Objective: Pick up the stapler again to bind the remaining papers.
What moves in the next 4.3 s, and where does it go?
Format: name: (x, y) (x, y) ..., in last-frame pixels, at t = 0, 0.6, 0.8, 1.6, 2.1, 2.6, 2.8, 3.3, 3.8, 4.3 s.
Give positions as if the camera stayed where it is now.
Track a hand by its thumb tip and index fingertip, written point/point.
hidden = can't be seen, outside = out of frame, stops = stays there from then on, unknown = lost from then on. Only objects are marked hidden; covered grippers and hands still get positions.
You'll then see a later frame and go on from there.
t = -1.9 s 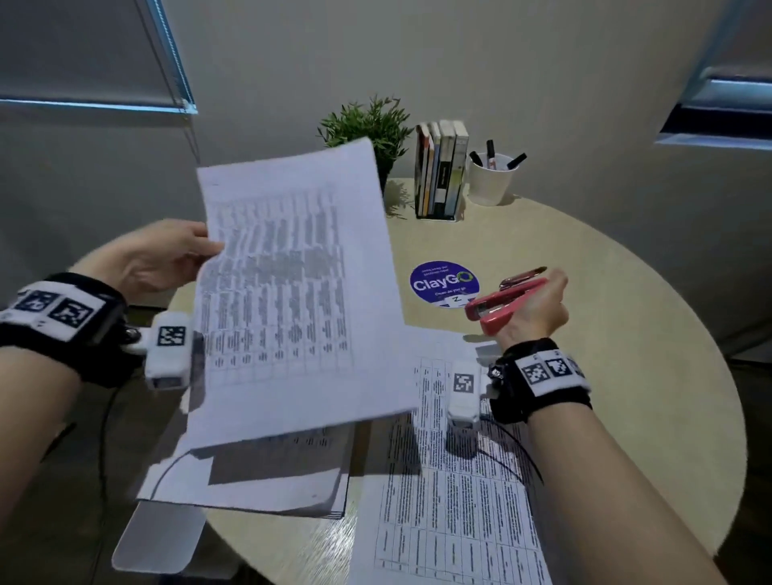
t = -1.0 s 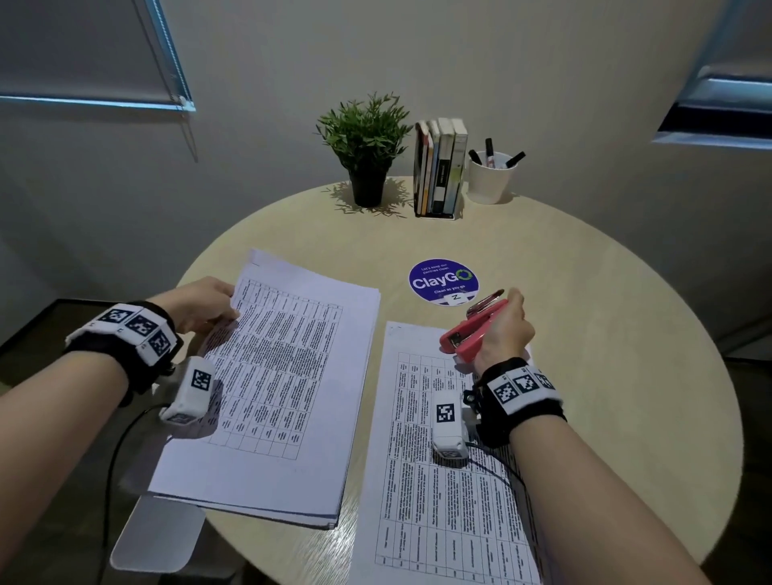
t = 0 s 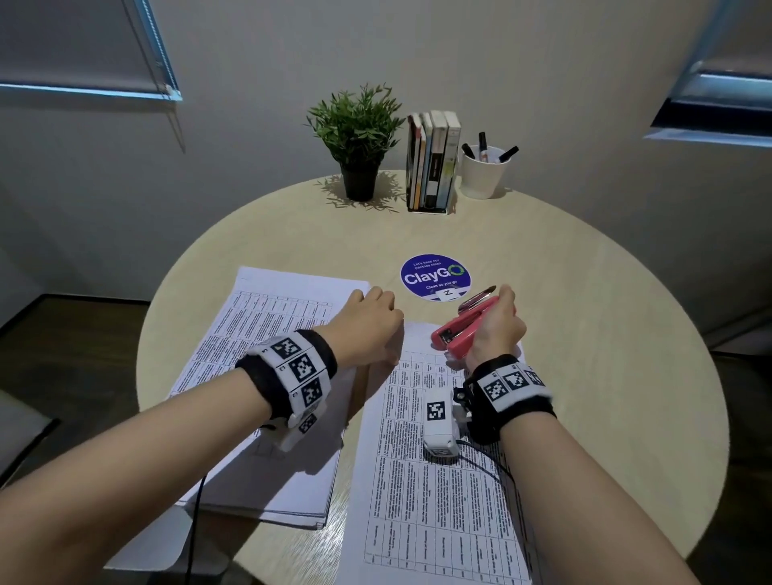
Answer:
pink stapler: (464, 324) (465, 324) (464, 324) (469, 303) (424, 289) (415, 292) (415, 293) (430, 279) (516, 302) (469, 325)
set of printed sheets: (434, 454) (434, 454) (434, 454) (434, 449) (433, 448) (436, 450) (436, 452) (437, 445) (324, 327) (265, 383)
left hand: (400, 356)/(390, 321) (385, 343)/(388, 318) (388, 343)/(391, 320) (392, 350)/(389, 352) (394, 344)/(391, 328) (406, 345)/(396, 300) (420, 335)/(407, 333) (387, 380)/(395, 369) (253, 274)/(258, 273) (217, 315)/(218, 314)
right hand: (500, 286)/(464, 306) (500, 286)/(464, 307) (501, 284)/(465, 307) (510, 266)/(482, 284) (446, 239)/(430, 266) (438, 240)/(419, 267) (439, 242)/(418, 269) (462, 231)/(442, 251) (560, 268)/(531, 278) (504, 284)/(471, 307)

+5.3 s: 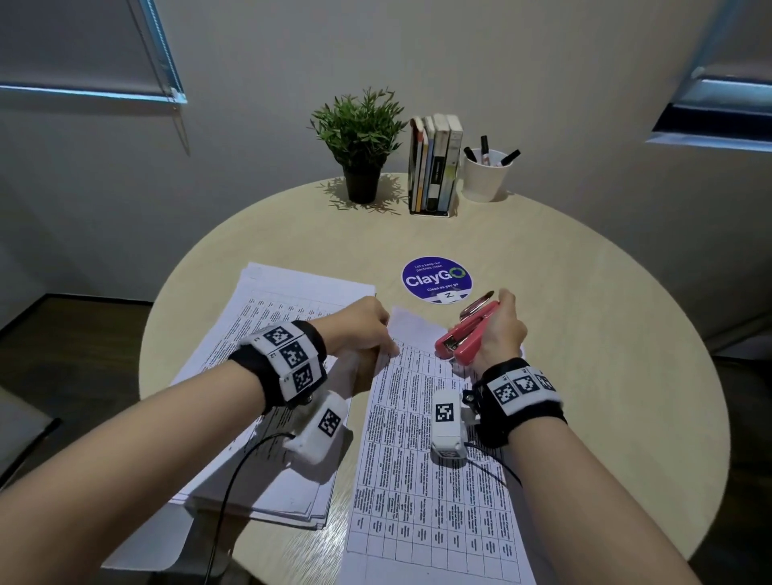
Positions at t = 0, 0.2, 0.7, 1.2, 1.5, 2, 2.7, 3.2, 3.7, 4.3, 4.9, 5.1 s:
pink stapler: (467, 330) (466, 329) (452, 299) (416, 294) (415, 293) (418, 292) (506, 294) (486, 325) (486, 326) (436, 321) (425, 312) (425, 313)
set of printed sheets: (437, 449) (436, 449) (430, 449) (435, 453) (434, 453) (433, 452) (359, 393) (264, 373) (265, 381) (324, 351) (312, 347) (313, 348)
stack of printed papers: (277, 520) (277, 520) (277, 520) (277, 520) (277, 520) (277, 520) (277, 520) (277, 520) (265, 515) (325, 459) stops
left hand: (395, 356)/(378, 349) (387, 346)/(374, 346) (395, 334)/(381, 344) (403, 333)/(393, 299) (401, 335)/(399, 304) (424, 334)/(402, 343) (335, 303)/(352, 301) (221, 306)/(231, 308) (263, 332)/(227, 316) (314, 308)/(280, 300) (302, 303)/(261, 265) (357, 314)/(342, 275)
right hand: (498, 289)/(466, 313) (499, 288)/(464, 311) (474, 251)/(457, 274) (445, 245)/(424, 272) (443, 244)/(422, 272) (441, 239)/(424, 270) (542, 259)/(513, 271) (525, 283)/(503, 308) (521, 286)/(503, 311) (433, 313)/(428, 304) (444, 283)/(452, 289) (474, 329)/(490, 310)

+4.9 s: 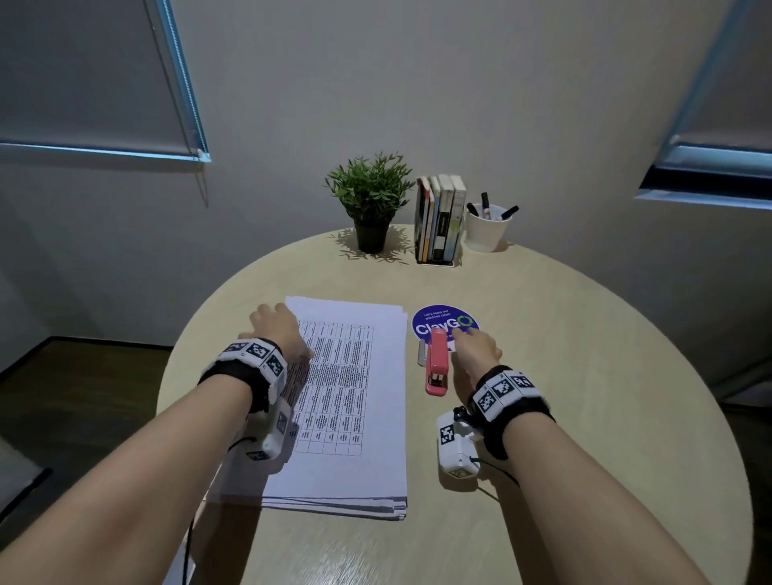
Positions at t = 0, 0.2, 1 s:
left hand: (317, 351)/(278, 314) (371, 363)/(355, 323) (381, 381)/(360, 333)
right hand: (454, 331)/(461, 337) (485, 378)/(500, 358) (470, 381)/(495, 347)

